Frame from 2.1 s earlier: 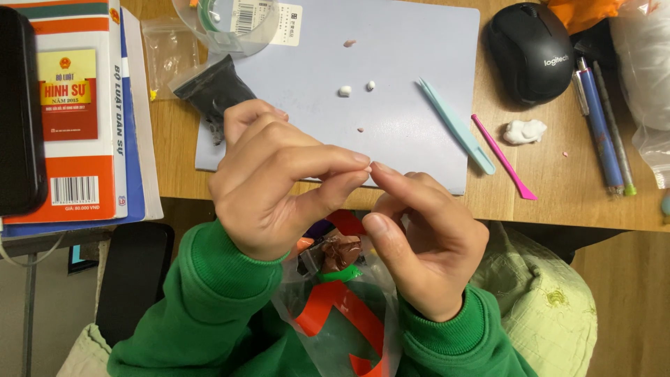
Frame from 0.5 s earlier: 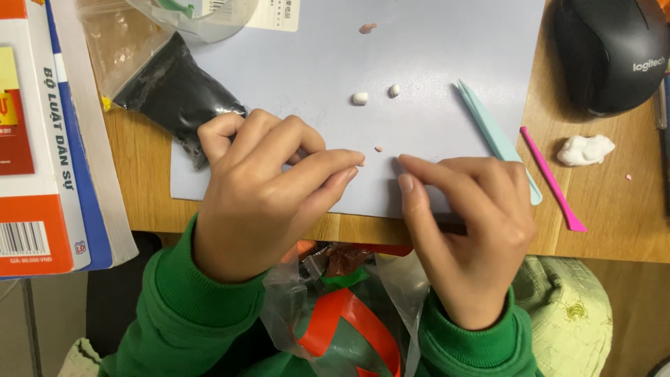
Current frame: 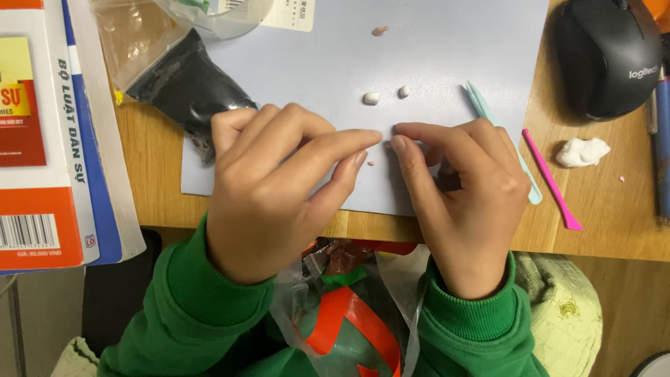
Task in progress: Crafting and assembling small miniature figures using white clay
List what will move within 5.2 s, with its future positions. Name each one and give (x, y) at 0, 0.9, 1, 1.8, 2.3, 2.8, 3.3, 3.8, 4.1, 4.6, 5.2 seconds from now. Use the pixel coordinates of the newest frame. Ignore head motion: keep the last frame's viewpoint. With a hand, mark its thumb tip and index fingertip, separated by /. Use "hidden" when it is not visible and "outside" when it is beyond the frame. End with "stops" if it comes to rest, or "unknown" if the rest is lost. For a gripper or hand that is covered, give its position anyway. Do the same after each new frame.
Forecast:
white clay head with black dots: (403, 92) (403, 92) (403, 92) (403, 92) (403, 92) (399, 85) (445, 109) (451, 101) (459, 104) (463, 105) (467, 115)
tiny pink clay ear: (386, 143) (386, 143) (386, 143) (398, 142) (407, 142) (448, 131) (456, 155) (460, 154) (477, 155) (483, 131) (470, 115)
left hand: (357, 132)/(371, 141) (385, 52)/(387, 56) (385, 52)/(387, 57) (391, 61)/(390, 66) (399, 89)/(397, 73) (402, 90)/(395, 83) (450, 116)/(452, 104) (454, 118)/(461, 87) (465, 105)/(472, 85) (472, 110)/(473, 87) (464, 102)/(484, 82)
right hand: (402, 135)/(402, 132) (401, 158)/(404, 142) (397, 155)/(400, 136) (385, 150)/(384, 142) (417, 141)/(417, 141) (461, 136)/(468, 130) (475, 159)/(472, 152) (474, 160)/(475, 147) (495, 161)/(485, 151) (503, 140)/(496, 127) (490, 123)/(489, 111)

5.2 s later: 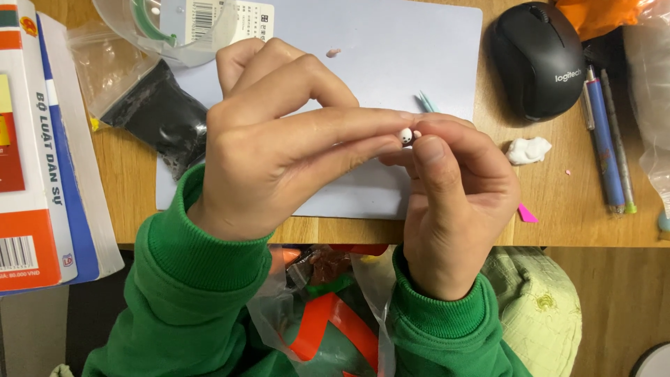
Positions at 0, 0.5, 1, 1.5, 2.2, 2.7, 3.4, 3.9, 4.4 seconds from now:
white clay head with black dots: (406, 136) (405, 141) (405, 141) (406, 144) (405, 143) (406, 141) (410, 152) (416, 158) (420, 159)
left hand: (393, 127)/(407, 110) (394, 133)/(410, 115) (398, 136)/(407, 120) (400, 141)/(407, 120) (398, 137)/(405, 120) (397, 135)/(406, 118) (403, 152)/(414, 126) (406, 158)/(419, 136) (413, 166)/(425, 141)
right hand: (428, 143)/(427, 131) (423, 146)/(422, 134) (415, 158)/(429, 136) (412, 153)/(424, 137) (402, 156)/(440, 135) (432, 159)/(411, 133) (418, 163)/(429, 152) (420, 164)/(432, 151) (429, 165)/(437, 149)

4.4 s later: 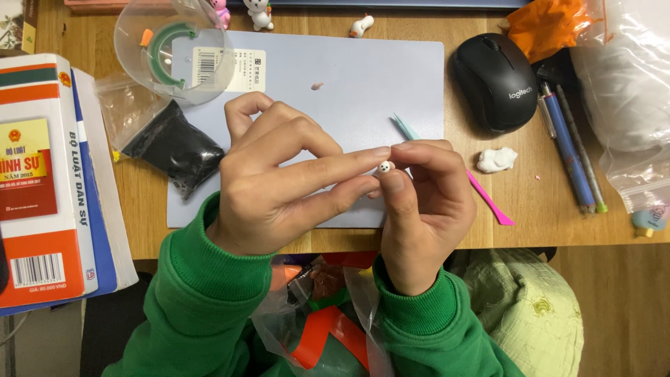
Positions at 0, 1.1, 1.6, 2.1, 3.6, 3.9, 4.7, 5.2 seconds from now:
white clay head with black dots: (385, 167) (397, 180) (398, 181) (388, 179) (308, 141) stops
left hand: (375, 171)/(380, 149) (320, 190)/(315, 187) (318, 179)/(312, 188) (330, 177)/(323, 184) (318, 189)/(334, 189) (328, 195)/(341, 197) (322, 211)/(329, 212) (286, 213)/(268, 201)
right hand: (391, 170)/(400, 157) (401, 183)/(392, 181) (402, 187)/(393, 183) (394, 185)/(386, 183) (341, 190)/(344, 196) (342, 193)/(347, 193) (354, 209)/(356, 206) (338, 175)/(336, 168)

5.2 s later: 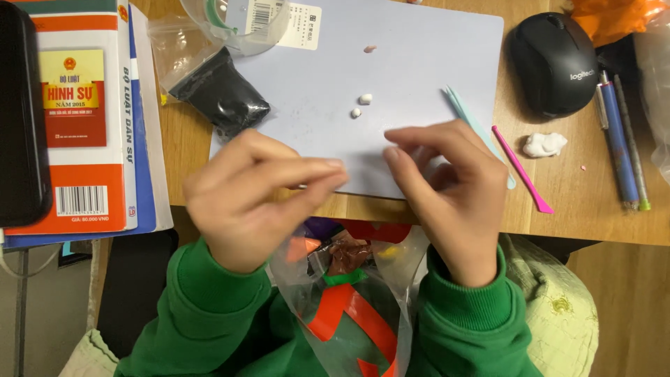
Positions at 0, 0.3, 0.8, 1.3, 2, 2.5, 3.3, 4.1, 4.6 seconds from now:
white clay head with black dots: (356, 112) (356, 112) (356, 112) (348, 107) (393, 185) (398, 190) (399, 195) (398, 189) (395, 190)
tiny pink clay ear: hidden (318, 151) (318, 151) (316, 148) (370, 182) (387, 187) stops
left hand: (342, 177)/(328, 161) (319, 157)/(308, 146) (319, 158)/(308, 147) (317, 156)/(305, 146) (368, 185)/(355, 172) (384, 192)/(373, 176) (385, 191)/(374, 180) (384, 188)/(378, 174) (382, 188)/(378, 174)
right hand: (392, 148)/(390, 140) (365, 120)/(365, 109) (369, 111)/(352, 98) (355, 107)/(351, 103) (397, 184)/(399, 177) (399, 185)/(403, 179) (397, 191)/(407, 186) (400, 185)/(406, 177) (402, 187)/(404, 177)

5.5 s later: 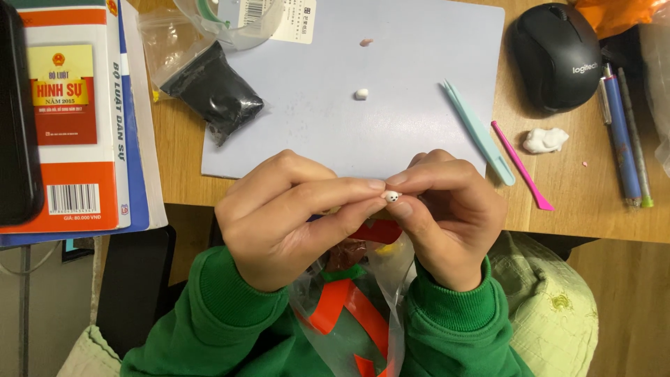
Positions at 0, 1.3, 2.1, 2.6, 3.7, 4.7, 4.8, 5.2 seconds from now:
white clay head with black dots: (392, 196) (405, 191) (408, 187) (404, 183) (410, 176) (426, 149) (427, 150) (417, 176)
oval white clay body: (361, 93) (361, 93) (361, 93) (361, 93) (361, 93) (371, 101) (385, 128) (394, 176)
tiny pink clay ear: (383, 195) (398, 188) (401, 184) (397, 181) (408, 172) hidden hidden hidden
left hand: (380, 194)/(373, 181) (383, 195)/(378, 182) (386, 197)/(388, 182) (391, 194)/(395, 176) (388, 190)/(400, 169) (371, 106)/(367, 91) (384, 133)/(383, 121) (389, 177)/(391, 165)
right hand: (396, 199)/(403, 184) (406, 190)/(417, 177) (411, 189)/(420, 176) (409, 186)/(418, 170) (412, 175)/(425, 169) (420, 153)/(440, 145) (420, 154)/(441, 146) (414, 174)/(428, 169)

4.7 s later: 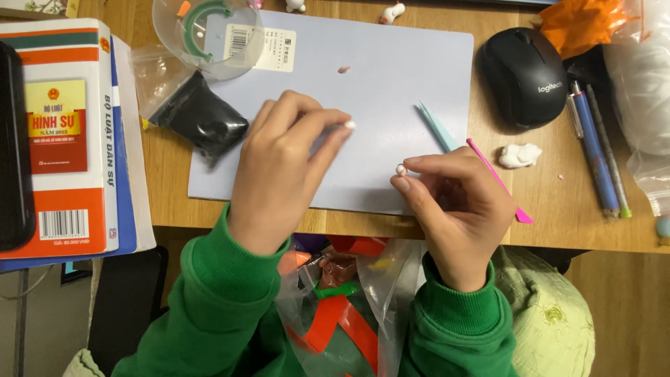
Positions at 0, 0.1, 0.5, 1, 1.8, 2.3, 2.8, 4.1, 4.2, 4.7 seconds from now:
white clay head with black dots: (401, 170) (402, 170) (393, 196) (385, 199) (391, 206) (394, 216) (396, 217) (385, 200) (392, 207) (393, 216)
oval white clay body: (350, 125) (362, 150) (367, 195) (369, 197) (382, 207) (384, 218) (384, 221) (372, 196) (379, 205) (384, 220)
left hand: (347, 130)/(342, 116) (358, 156)/(358, 145) (362, 198)/(364, 187) (365, 198)/(367, 190) (372, 204)/(386, 198) (375, 214)/(388, 210) (377, 221)/(385, 217) (375, 203)/(375, 185) (378, 209)/(378, 191) (375, 210)/(381, 205)
right hand: (396, 173)/(414, 165) (396, 174)/(415, 166) (390, 194)/(403, 189) (384, 193)/(393, 191) (397, 215)/(407, 185) (389, 218)/(393, 204) (393, 215)/(395, 207) (412, 212)/(407, 201) (413, 216)/(402, 196) (395, 219)/(393, 211)

